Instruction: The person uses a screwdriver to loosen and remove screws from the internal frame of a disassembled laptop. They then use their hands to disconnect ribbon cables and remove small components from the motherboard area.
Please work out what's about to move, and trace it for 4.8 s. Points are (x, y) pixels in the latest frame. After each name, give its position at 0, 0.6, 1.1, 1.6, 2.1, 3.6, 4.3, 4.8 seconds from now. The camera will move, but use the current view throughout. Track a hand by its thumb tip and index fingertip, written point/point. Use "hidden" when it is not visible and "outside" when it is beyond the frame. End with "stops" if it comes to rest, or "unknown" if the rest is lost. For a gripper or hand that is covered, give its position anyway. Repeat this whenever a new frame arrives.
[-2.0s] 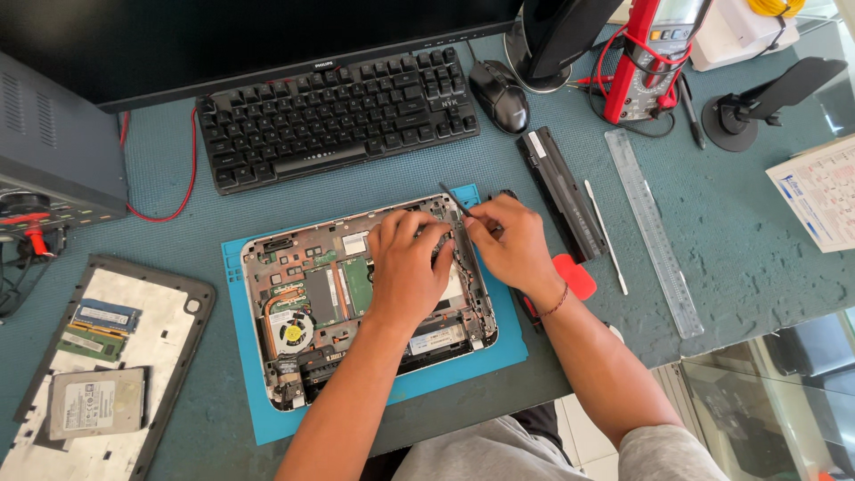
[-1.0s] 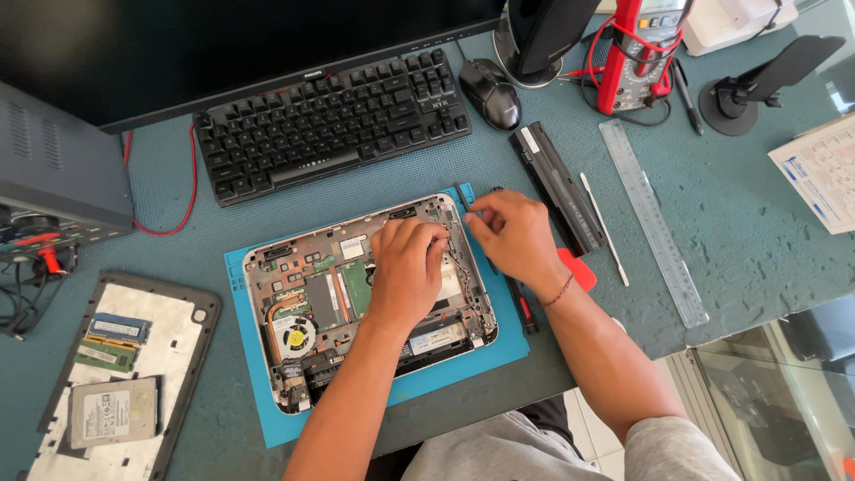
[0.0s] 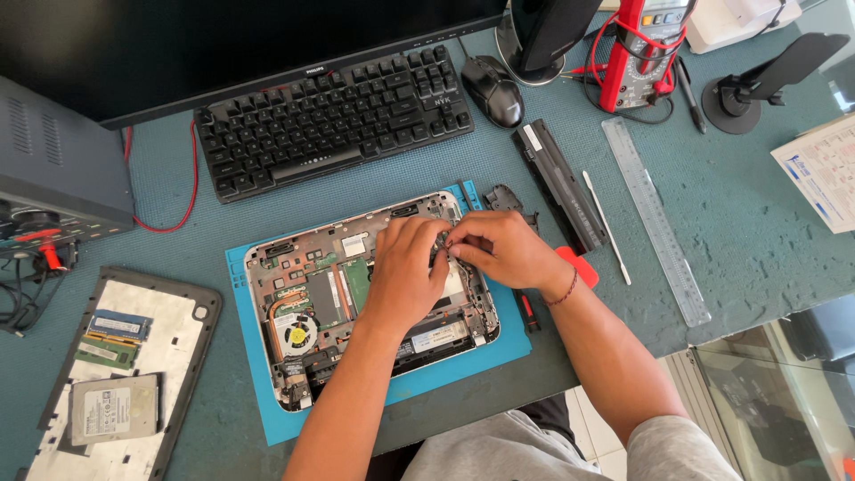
thin black and white antenna wires: (448, 244) (456, 241) (462, 253) (461, 254) (461, 253) (460, 265) (465, 271) (480, 265)
left hand: (442, 253)/(450, 231) (453, 256)/(451, 223) (466, 275)/(456, 225) (466, 275)/(460, 226) (466, 275)/(462, 227) (463, 283)/(445, 211) (477, 305)/(473, 303) (478, 302)/(470, 302)
right hand: (455, 249)/(455, 247) (467, 249)/(456, 236) (469, 260)/(455, 246) (467, 262)/(454, 229) (468, 260)/(463, 253) (471, 281)/(479, 291) (475, 285)/(480, 292) (478, 289)/(480, 289)

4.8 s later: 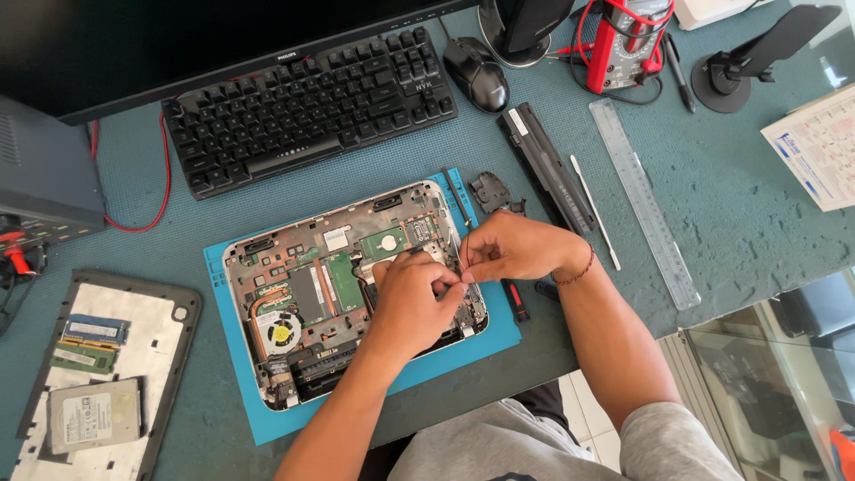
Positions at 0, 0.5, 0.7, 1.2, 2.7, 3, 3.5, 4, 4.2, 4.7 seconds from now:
thin black and white antenna wires: (466, 253) (465, 252) (464, 252) (465, 253) (462, 281) (459, 282) (452, 279) (451, 277) (486, 291) (484, 299)
left hand: (465, 291)/(457, 291) (463, 289)/(455, 289) (465, 289)/(457, 290) (467, 296)/(458, 295) (470, 299)/(462, 299) (472, 300)/(460, 299) (470, 305)/(456, 306) (471, 304)/(458, 306) (471, 311)/(462, 307) (466, 313)/(451, 305)
right hand: (464, 278)/(467, 277) (459, 279)/(468, 280) (460, 280)/(467, 281) (460, 280)/(466, 283) (474, 303)/(471, 302) (474, 302)/(467, 302) (475, 305)/(465, 302) (476, 302)/(462, 302) (471, 303)/(451, 298) (471, 306)/(459, 311)

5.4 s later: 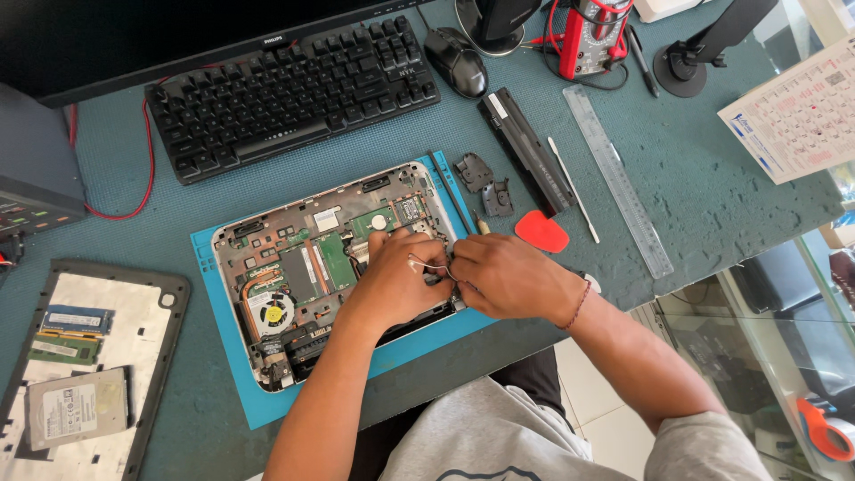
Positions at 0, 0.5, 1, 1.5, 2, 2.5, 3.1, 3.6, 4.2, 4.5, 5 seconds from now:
thin black and white antenna wires: (429, 266) (450, 285) (451, 255) (448, 260) (445, 259) (452, 262) (458, 260) (479, 247) (489, 265) (476, 245) (497, 233)
left hand: (457, 284)/(436, 277) (450, 312)/(442, 278) (459, 259)/(454, 267) (462, 270)/(462, 269) (462, 273)/(460, 271) (462, 286)/(462, 280) (467, 294)/(458, 286) (463, 305)/(460, 279) (447, 319)/(453, 285) (447, 321)/(458, 280) (443, 318)/(453, 289)
right hand: (458, 283)/(453, 275) (463, 279)/(468, 285) (467, 272)/(459, 281) (470, 285)/(464, 284) (460, 290)/(465, 284) (465, 285)/(465, 285) (469, 289)/(472, 292) (476, 294)/(476, 294) (475, 306)/(471, 303) (481, 290)/(475, 295) (482, 277)/(492, 285)

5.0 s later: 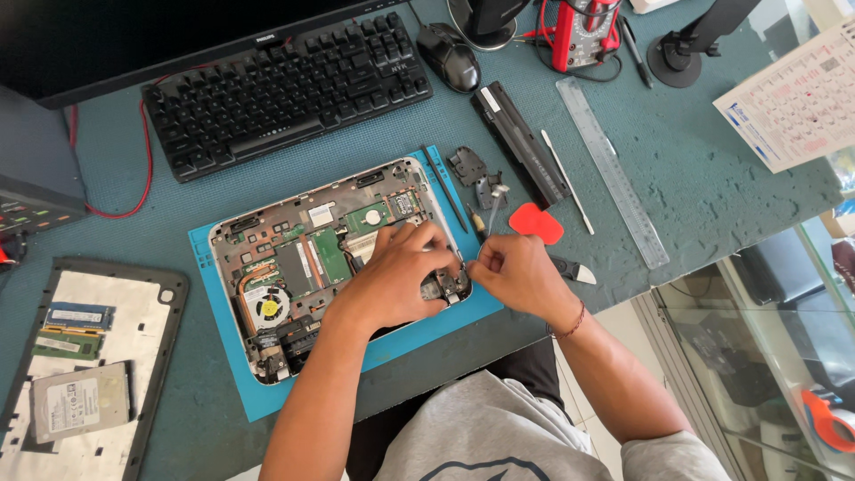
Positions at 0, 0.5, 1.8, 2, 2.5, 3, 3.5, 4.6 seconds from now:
thin black and white antenna wires: (490, 223) (459, 216) (450, 209) stops
red and black screwdriver: (481, 231) (481, 231) (489, 232) (462, 278) (465, 260) (443, 275) (447, 272) (435, 284)
left hand: (439, 309)/(448, 280) (435, 304)/(439, 277) (345, 305)/(351, 296) (433, 281)/(442, 259) (446, 277)/(446, 260) (446, 286)/(450, 274) (446, 282)/(448, 276) (448, 298)/(449, 281)
right hand: (478, 268)/(488, 275) (476, 261)/(481, 251) (494, 232)/(481, 220) (483, 272)/(472, 254) (488, 255)/(494, 233) (461, 274)/(442, 247) (463, 273)/(444, 244) (441, 278)/(455, 273)

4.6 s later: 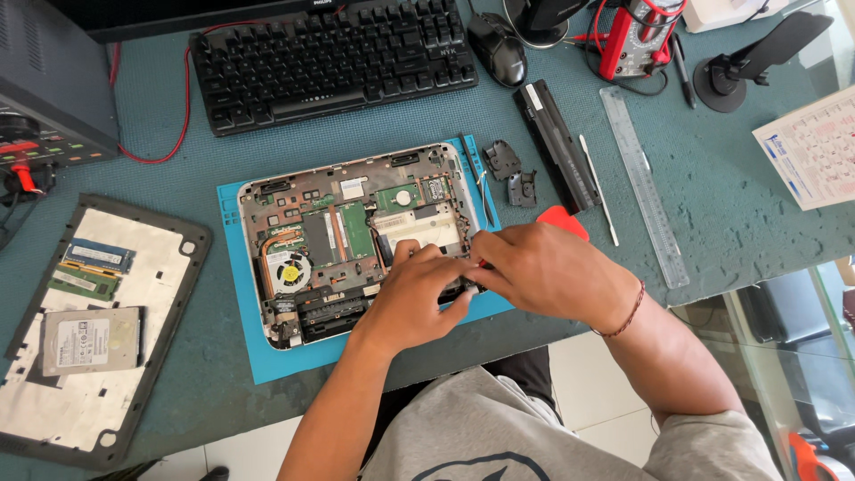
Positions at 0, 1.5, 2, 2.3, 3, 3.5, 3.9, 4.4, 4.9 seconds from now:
right hand: (470, 266)/(485, 263) (486, 274)/(519, 281) (503, 273)/(487, 276) (509, 270)/(482, 277) (491, 298)/(464, 277) (501, 276)/(469, 290) (476, 277)/(482, 270) (481, 277)/(494, 274) (484, 276)/(484, 276)

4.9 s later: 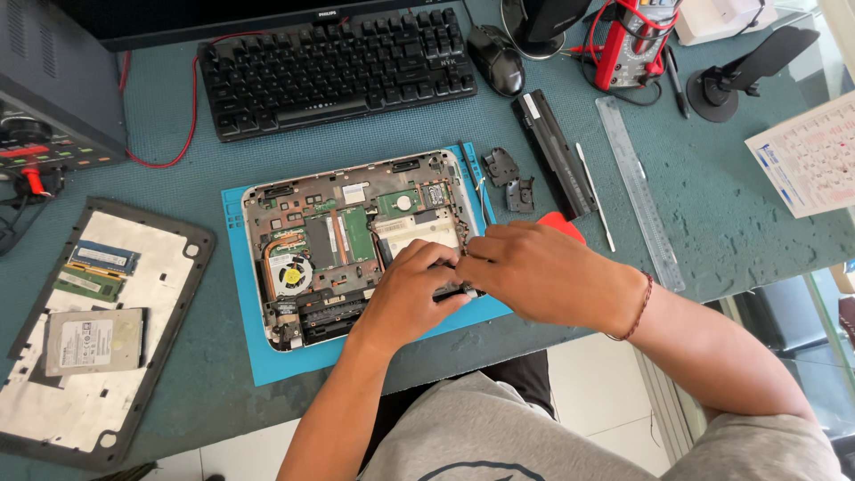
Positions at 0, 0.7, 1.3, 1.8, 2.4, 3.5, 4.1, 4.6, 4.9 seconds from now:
red and black screwdriver: hidden hidden (471, 285) (472, 286) (494, 269) (491, 265) (471, 280) stops
right hand: (482, 279)/(482, 279) (487, 286)/(468, 290) (476, 295)/(461, 282) (491, 277)/(475, 284) (500, 269)/(491, 270) (493, 270)/(487, 264) (487, 273)/(467, 273) (470, 273)/(494, 284) (479, 284)/(486, 281)

